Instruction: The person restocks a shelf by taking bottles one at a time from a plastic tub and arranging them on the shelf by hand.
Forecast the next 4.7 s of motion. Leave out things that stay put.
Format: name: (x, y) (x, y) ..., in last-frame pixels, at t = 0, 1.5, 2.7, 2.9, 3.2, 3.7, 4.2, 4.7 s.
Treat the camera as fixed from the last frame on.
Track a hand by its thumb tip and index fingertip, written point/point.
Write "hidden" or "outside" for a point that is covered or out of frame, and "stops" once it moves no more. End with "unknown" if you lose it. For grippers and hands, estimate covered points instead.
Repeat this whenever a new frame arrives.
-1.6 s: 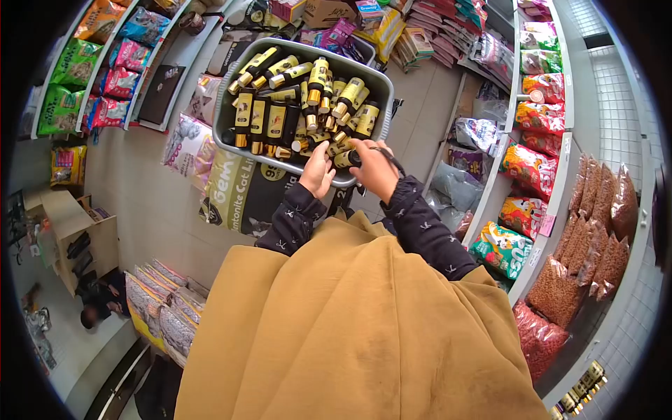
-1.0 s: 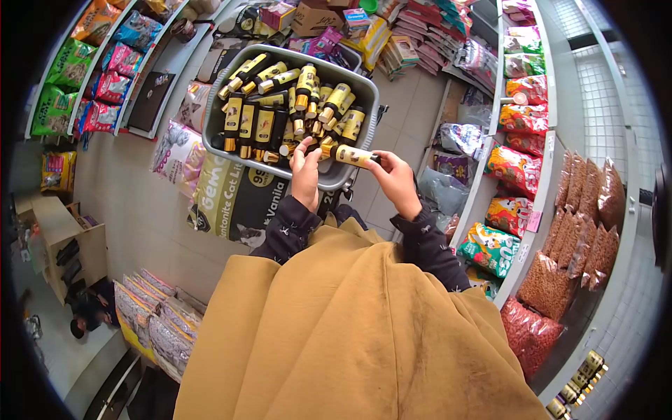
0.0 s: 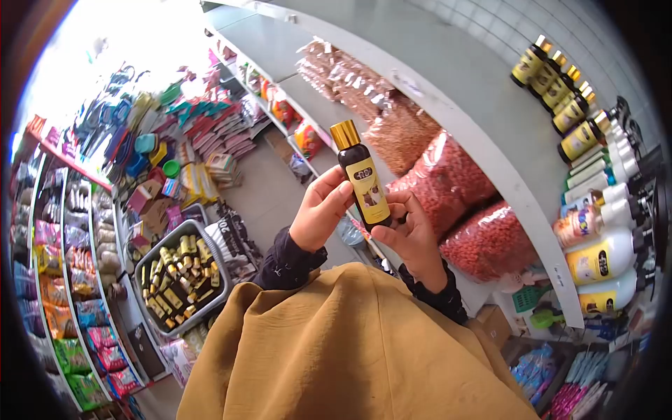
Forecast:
dark bottle with yellow label and gold cap: (362, 178) (523, 184) (515, 32) (512, 31) (521, 43) (531, 59) stops
left hand: (344, 185)/(361, 165) (440, 143)/(466, 107) (363, 53)/(368, 37) (363, 54)/(367, 38) (370, 60)/(374, 45) stops
right hand: (371, 230)/(379, 199) (575, 142)/(592, 124) outside outside (520, 10)/(528, 14) (531, 30)/(537, 32) (534, 33)/(540, 36) (529, 23)/(539, 23)

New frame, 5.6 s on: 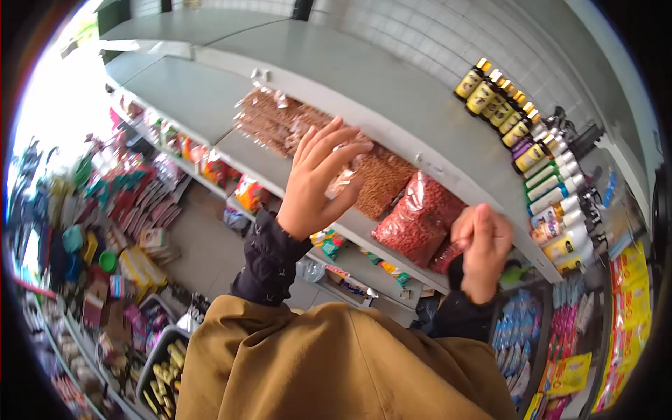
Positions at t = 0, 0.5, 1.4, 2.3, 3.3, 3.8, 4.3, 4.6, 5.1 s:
dark bottle with yellow label and gold cap: hidden hidden (217, 383) (206, 348) (490, 298) (537, 259) (551, 165) (537, 156) (533, 161)
left hand: (356, 175)/(365, 148) (215, 360)/(209, 348) (208, 398)/(203, 390) (202, 381)/(200, 368) (459, 319)/(466, 304) (503, 278)/(511, 265) (500, 249)/(521, 216) (494, 245)/(515, 215) (490, 244)/(514, 213)
right hand: (468, 206)/(454, 223) (341, 280)/(308, 285) (200, 383)/(191, 377) (191, 341)/(192, 337) (549, 302)/(546, 275) (586, 247)/(579, 228) (571, 138)/(570, 133) (552, 134)/(553, 133) (549, 139)/(549, 140)

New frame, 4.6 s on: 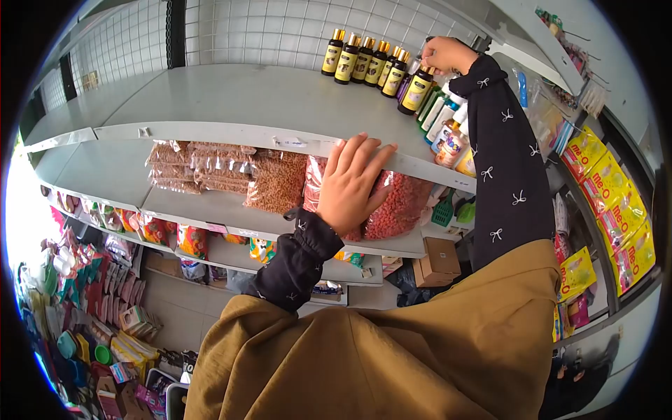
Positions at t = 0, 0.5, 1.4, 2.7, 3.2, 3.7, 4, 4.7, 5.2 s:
right hand: (422, 62)/(424, 61) (423, 69)/(425, 70) (430, 75)/(430, 61) (424, 70)/(427, 64) (427, 76)/(431, 61) (430, 82)/(427, 66) (430, 83)/(429, 66) (381, 127)/(386, 106) (253, 293)/(244, 285)

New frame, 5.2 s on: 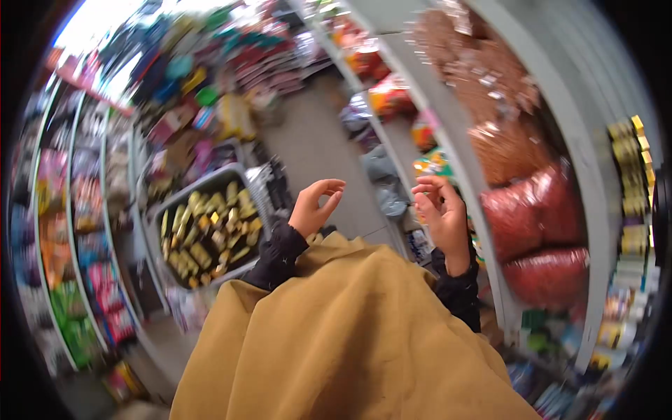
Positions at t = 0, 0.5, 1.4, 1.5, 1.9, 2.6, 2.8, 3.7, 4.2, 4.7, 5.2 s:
dark bottle with yellow label and gold cap: hidden (231, 213) (242, 211) (244, 214) (231, 209) (399, 225) (465, 247) hidden hidden hidden hidden
left hand: (340, 198)/(343, 187) (232, 242)/(232, 236) (245, 227)/(255, 224) (248, 229)/(254, 225) (214, 215)/(217, 207) (379, 217)/(407, 196) (450, 237)/(471, 223) (611, 191)/(623, 167) (597, 165)/(607, 147) (593, 164)/(602, 147) (592, 164)/(593, 147)
right hand: (416, 198)/(417, 182) (257, 221)/(253, 212) (249, 200)/(232, 192) (251, 202)/(235, 196) (254, 215)/(249, 198) (425, 252)/(404, 244) (497, 278)/(478, 257) unknown

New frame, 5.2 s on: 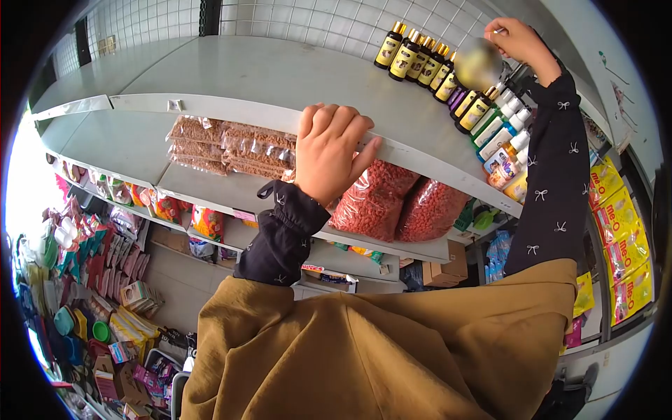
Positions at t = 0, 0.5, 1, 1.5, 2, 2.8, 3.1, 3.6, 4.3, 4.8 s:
dark bottle with yellow label and gold cap: (476, 65) (457, 61) (405, 45) (384, 33) (376, 40) (383, 50) (389, 52) (390, 53) (392, 53) (399, 62)
right hand: (486, 35)/(488, 35) (467, 29)/(468, 31) (415, 15)/(417, 17) (391, 3)/(393, 5) (379, 10)/(382, 11) (391, 19)/(393, 22) (397, 22)/(399, 24) (396, 24)/(399, 26) (397, 24)/(404, 23) outside

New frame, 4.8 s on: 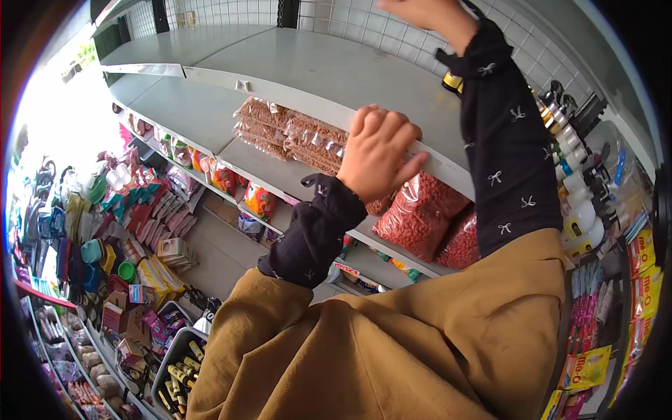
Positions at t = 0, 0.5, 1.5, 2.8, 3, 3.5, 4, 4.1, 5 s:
dark bottle with yellow label and gold cap: hidden hidden (223, 388) (251, 366) (277, 343) (348, 286) (400, 268) (409, 267) (435, 266)
left hand: (420, 156)/(414, 137) (280, 256)/(277, 244) (229, 406)/(219, 408) (211, 367)/(198, 336) (242, 343)/(243, 309) (336, 296)/(347, 277) (390, 274)/(399, 259) (400, 272)/(412, 260) (410, 278)/(430, 255)
right hand: (383, 4)/(395, 2) (199, 196)/(204, 165) (246, 390)/(233, 386) (270, 376)/(251, 361) (304, 361)/(280, 338) (372, 314)/(353, 280) (417, 292)/(416, 262) (429, 289)/(431, 258) (471, 255)/(465, 231)

